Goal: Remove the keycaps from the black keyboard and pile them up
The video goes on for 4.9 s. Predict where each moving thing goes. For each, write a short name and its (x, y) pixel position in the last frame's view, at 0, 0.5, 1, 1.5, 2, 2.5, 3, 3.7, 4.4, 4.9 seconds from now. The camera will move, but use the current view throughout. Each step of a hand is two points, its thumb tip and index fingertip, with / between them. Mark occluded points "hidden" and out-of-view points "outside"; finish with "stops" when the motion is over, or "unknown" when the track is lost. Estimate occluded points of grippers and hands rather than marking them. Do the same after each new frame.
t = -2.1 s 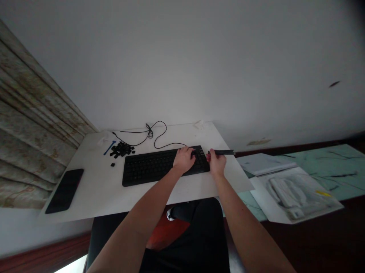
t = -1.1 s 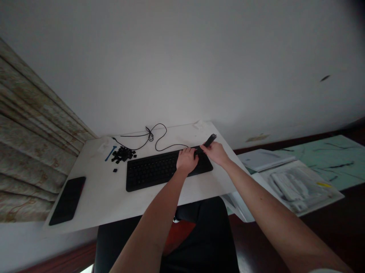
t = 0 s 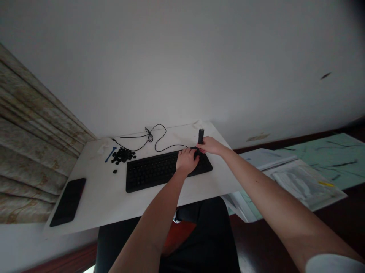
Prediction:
black keycap puller tool: (201, 139) (199, 133) (206, 141) (202, 140) (202, 137) (208, 142) (209, 143) (198, 138) (201, 138) (201, 138)
right hand: (194, 148)/(198, 149) (194, 142)/(198, 145) (199, 146)/(201, 150) (197, 146)/(198, 150) (198, 143)/(199, 146) (200, 145)/(201, 148) (201, 147)/(202, 151) (195, 147)/(197, 150) (196, 147)/(198, 149) (197, 145)/(199, 148)

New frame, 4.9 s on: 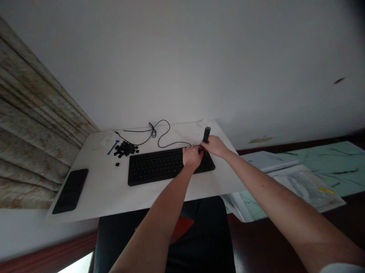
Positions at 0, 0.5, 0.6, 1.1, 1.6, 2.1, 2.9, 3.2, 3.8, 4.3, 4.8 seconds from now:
black keycap puller tool: (206, 136) (210, 137) (210, 138) (213, 141) (214, 142) (215, 141) (207, 136) (209, 138) (203, 136) (206, 137) (205, 139)
right hand: (201, 143)/(203, 146) (204, 144)/(204, 147) (204, 144)/(204, 148) (204, 146)/(204, 147) (202, 145)/(204, 148) (203, 145)/(206, 148) (198, 147)/(201, 147) (199, 147)/(202, 149) (195, 148)/(200, 148) (198, 147)/(201, 149) (199, 148)/(205, 153)

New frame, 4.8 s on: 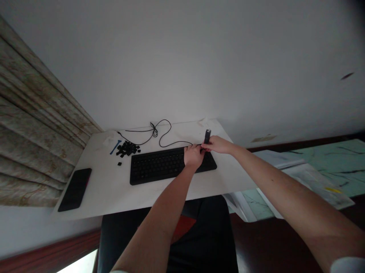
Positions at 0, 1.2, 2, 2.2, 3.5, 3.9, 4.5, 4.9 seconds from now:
black keycap puller tool: (206, 139) (235, 147) (235, 151) (235, 151) (232, 151) (227, 144) (220, 137) (214, 138)
black keycap: hidden hidden (171, 142) (139, 146) hidden hidden hidden hidden
left hand: (204, 151)/(202, 150) (204, 151)/(201, 151) (174, 134)/(174, 138) (143, 142)/(142, 142) (203, 154)/(205, 150) (203, 153)/(202, 148) (204, 153)/(202, 148) (207, 154)/(204, 148)
right hand: (200, 147)/(207, 152) (226, 140)/(222, 145) (224, 146)/(221, 149) stops

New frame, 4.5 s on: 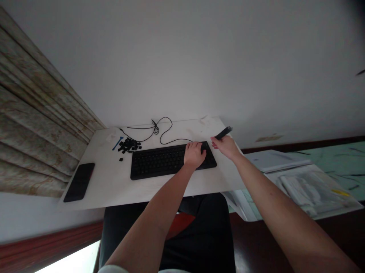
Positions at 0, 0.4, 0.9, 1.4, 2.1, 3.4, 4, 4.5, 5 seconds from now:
black keycap puller tool: (221, 135) (215, 136) (215, 135) (213, 135) (213, 135) (234, 135) (230, 149) stops
black keycap: hidden hidden hidden hidden hidden hidden (181, 137) (125, 144) hidden
left hand: (204, 151)/(203, 145) (207, 152)/(204, 146) (208, 151)/(205, 148) (209, 150)/(206, 147) (208, 149)/(205, 147) (206, 144)/(204, 145) (180, 135)/(183, 136) (124, 144)/(127, 143) (127, 147)/(127, 140)
right hand: (210, 140)/(212, 143) (207, 142)/(209, 147) (205, 143)/(208, 146) (205, 144)/(207, 146) (205, 143)/(207, 146) (218, 134)/(217, 138) (218, 145)/(216, 151) stops

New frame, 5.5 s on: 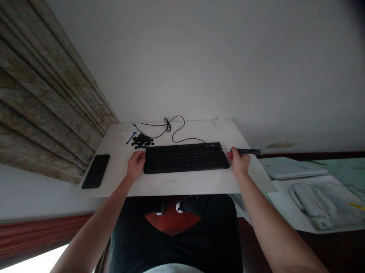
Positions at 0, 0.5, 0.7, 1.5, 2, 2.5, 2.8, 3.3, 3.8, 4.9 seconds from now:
black keycap puller tool: (245, 151) (234, 144) (195, 141) (151, 144) (147, 142) (146, 144) (151, 143) (152, 143) (147, 146) (146, 147)
right hand: (232, 147)/(230, 152) (219, 142)/(219, 146) (182, 144)/(184, 146) (145, 151)/(148, 153) (142, 153)/(146, 153) (142, 157)/(145, 154) (145, 155)/(147, 152) (145, 154)/(147, 153) (143, 156)/(144, 155) (143, 156)/(144, 156)

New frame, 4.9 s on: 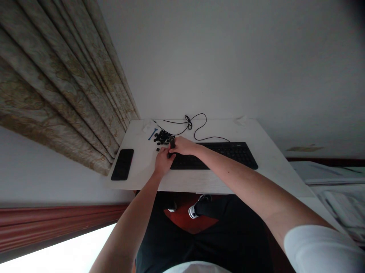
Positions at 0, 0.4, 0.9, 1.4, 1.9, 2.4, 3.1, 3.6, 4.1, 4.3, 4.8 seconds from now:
black keycap puller tool: (173, 143) (170, 143) (172, 134) (178, 139) (174, 142) (172, 130) (200, 140) (210, 152) (207, 155) stops
black keycap: hidden hidden hidden hidden hidden hidden (129, 128) (129, 128) (136, 131) (138, 132) (143, 141)
left hand: (174, 155)/(173, 151) (174, 155)/(173, 152) (173, 154)/(174, 151) (172, 154)/(174, 150) (172, 155)/(173, 150) (173, 155)/(175, 151) (169, 155)/(172, 150) (148, 139)/(150, 134) (136, 132)/(139, 133) (137, 135)/(139, 133) (142, 143)/(144, 144)
right hand: (170, 152)/(170, 152) (167, 151)/(170, 150) (169, 145)/(170, 145) (172, 149)/(173, 149) (170, 149)/(171, 148) (166, 141)/(168, 141) (188, 142)/(190, 144) (201, 150)/(201, 150) stops

